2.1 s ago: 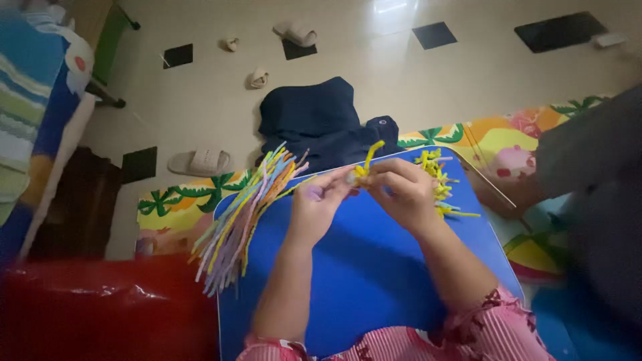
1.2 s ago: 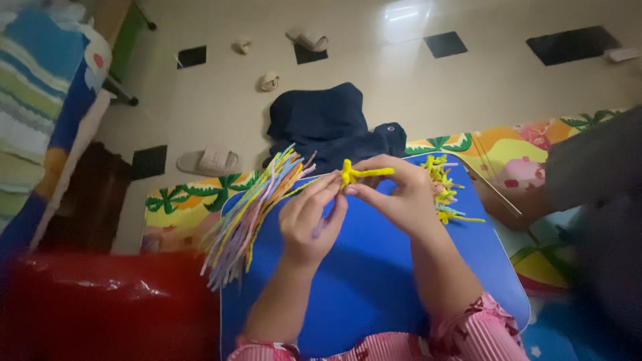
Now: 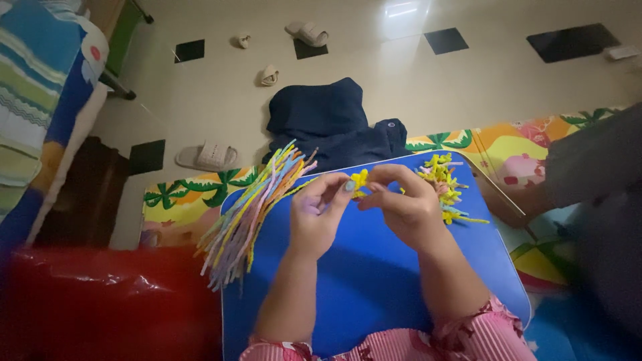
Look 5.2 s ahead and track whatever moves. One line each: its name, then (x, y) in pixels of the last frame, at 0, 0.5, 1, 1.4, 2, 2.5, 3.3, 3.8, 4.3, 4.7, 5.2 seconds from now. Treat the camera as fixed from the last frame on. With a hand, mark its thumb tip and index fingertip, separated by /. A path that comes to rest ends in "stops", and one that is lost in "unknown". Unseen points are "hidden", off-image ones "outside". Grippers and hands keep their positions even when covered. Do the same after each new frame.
yellow pipe cleaner: (359, 182) (364, 185) (352, 183) (350, 191) (343, 183) (354, 190) (356, 197) (359, 208) (356, 203) (339, 193) (339, 198)
left hand: (351, 187)/(353, 184) (357, 186)/(354, 183) (356, 188)/(350, 190) (344, 181)/(340, 188) (339, 176)/(335, 181) (349, 193)/(348, 189) (351, 193)/(350, 190) (357, 201)/(354, 202) (358, 202)/(352, 211) (322, 180)/(323, 188) (325, 180)/(322, 187)
right hand: (371, 181)/(358, 204) (361, 194)/(370, 170) (363, 188)/(356, 191) (357, 194)/(351, 211) (354, 199)/(348, 201) (370, 194)/(367, 192) (371, 201)/(367, 195) (368, 202)/(366, 202) (370, 183)/(369, 183) (372, 199)/(369, 206) (377, 221)/(371, 228)

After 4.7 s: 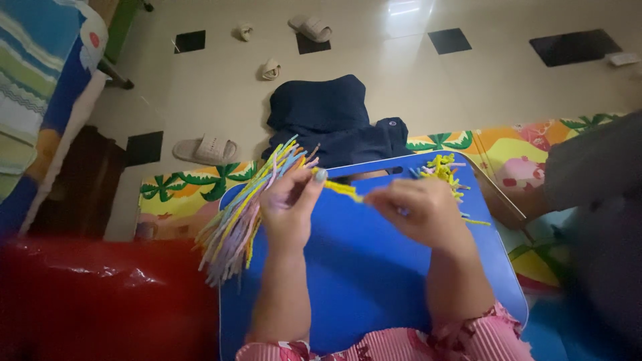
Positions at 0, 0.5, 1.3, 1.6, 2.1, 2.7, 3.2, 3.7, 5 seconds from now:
yellow pipe cleaner: (341, 189) (341, 193) (361, 184) (360, 189) (361, 199) (327, 210) (334, 201) (348, 212) (260, 218)
left hand: (323, 175)/(325, 183) (327, 175)/(323, 182) (351, 183)/(346, 183) (345, 192)/(345, 190) (333, 199)/(343, 220) (215, 200)/(242, 211) (201, 210)/(231, 224) (202, 224)/(232, 240) (269, 338)/(265, 337)
right hand: (374, 196)/(371, 203) (379, 218)/(373, 224) (365, 189)/(361, 191) (371, 194)/(363, 189) (375, 191)/(371, 191) (358, 211)/(359, 219) (380, 182)/(406, 208) (411, 170)/(422, 203) (285, 194)/(288, 184)

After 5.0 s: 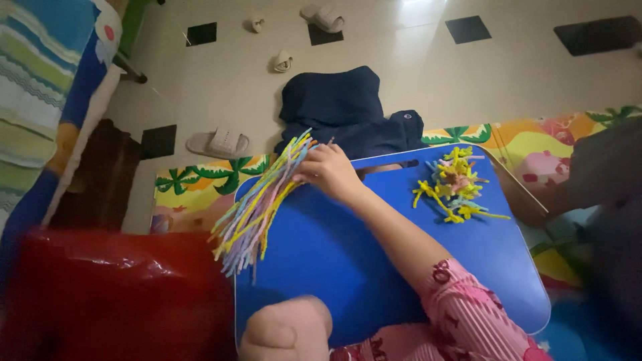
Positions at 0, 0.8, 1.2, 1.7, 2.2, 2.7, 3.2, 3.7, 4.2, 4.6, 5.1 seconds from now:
pinkish-tan pipe cleaner: hidden (455, 171) (449, 168) (389, 165) (387, 166) (390, 166) (382, 167) (388, 170) (380, 177) (383, 186) (378, 188)
left hand: (279, 326)/(275, 325) (368, 330)/(359, 344) (422, 236)/(416, 254) (384, 177)/(380, 157) (381, 177)/(380, 156) (380, 175)/(385, 161) (378, 171)/(376, 165) (380, 176)/(379, 171) (378, 179)/(375, 179) stops
right hand: (297, 185)/(300, 175) (445, 184)/(450, 170) (455, 172)/(453, 166) (394, 189)/(386, 197) (402, 166)/(400, 162) (392, 175)/(401, 167) (389, 182)/(381, 186) (399, 178)/(395, 179) (389, 190)/(392, 188) (393, 182)/(391, 184) (401, 191)/(389, 170)

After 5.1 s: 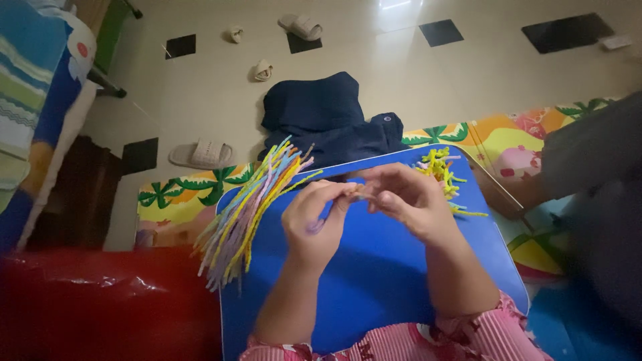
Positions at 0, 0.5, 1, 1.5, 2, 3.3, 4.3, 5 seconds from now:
pinkish-tan pipe cleaner: (357, 195) (356, 196) (360, 199) (353, 199) (351, 199) (369, 184) (387, 180) (392, 169)
left hand: (355, 187)/(353, 190) (355, 190)/(353, 191) (361, 198)/(356, 195) (356, 194)/(350, 199) (335, 178)/(333, 181) (328, 178)/(330, 178) (343, 192)/(342, 188) (324, 192)/(329, 182)
right hand: (379, 196)/(367, 176) (367, 200)/(359, 200) (368, 192)/(369, 194) (373, 197)/(372, 194) (388, 204)/(382, 213) (417, 185)/(413, 188) (444, 159)/(444, 163) (460, 152)/(469, 133)

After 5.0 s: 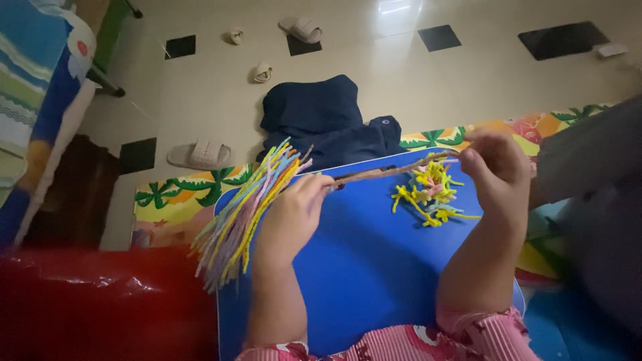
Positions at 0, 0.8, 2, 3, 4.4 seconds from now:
pinkish-tan pipe cleaner: (393, 170) (438, 195) (315, 186) hidden hidden
yellow pipe cleaner: hidden hidden hidden (429, 161) (377, 189)
left hand: (326, 193)/(331, 182) (333, 232)/(337, 230) (298, 199)/(300, 192) outside (369, 197)/(368, 186)
right hand: (461, 154)/(470, 135) (589, 161)/(581, 153) (343, 168)/(337, 167) (422, 167)/(432, 167) (388, 198)/(376, 204)

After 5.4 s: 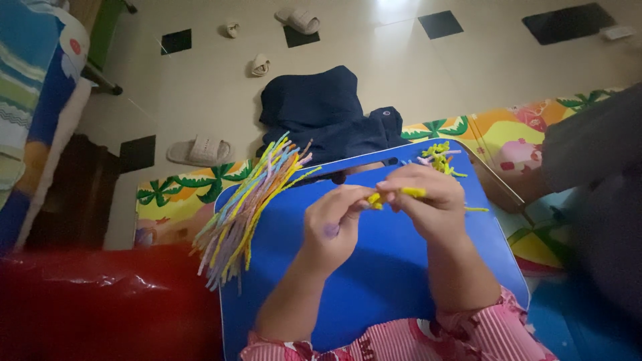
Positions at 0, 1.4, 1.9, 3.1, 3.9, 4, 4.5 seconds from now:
yellow pipe cleaner: (381, 198) (357, 189) (368, 183) (366, 187) (365, 181) (363, 179) (357, 179)
left hand: (369, 195)/(372, 192) (350, 185)/(345, 185) (360, 183)/(359, 180) (359, 195)/(357, 182) (348, 192)/(347, 179) (349, 189)/(346, 182) (346, 189)/(340, 177)
right hand: (383, 191)/(378, 186) (370, 184)/(367, 190) (382, 190)/(367, 177) (388, 194)/(385, 187) (385, 188)/(389, 181) (385, 190)/(390, 185) (382, 184)/(374, 171)

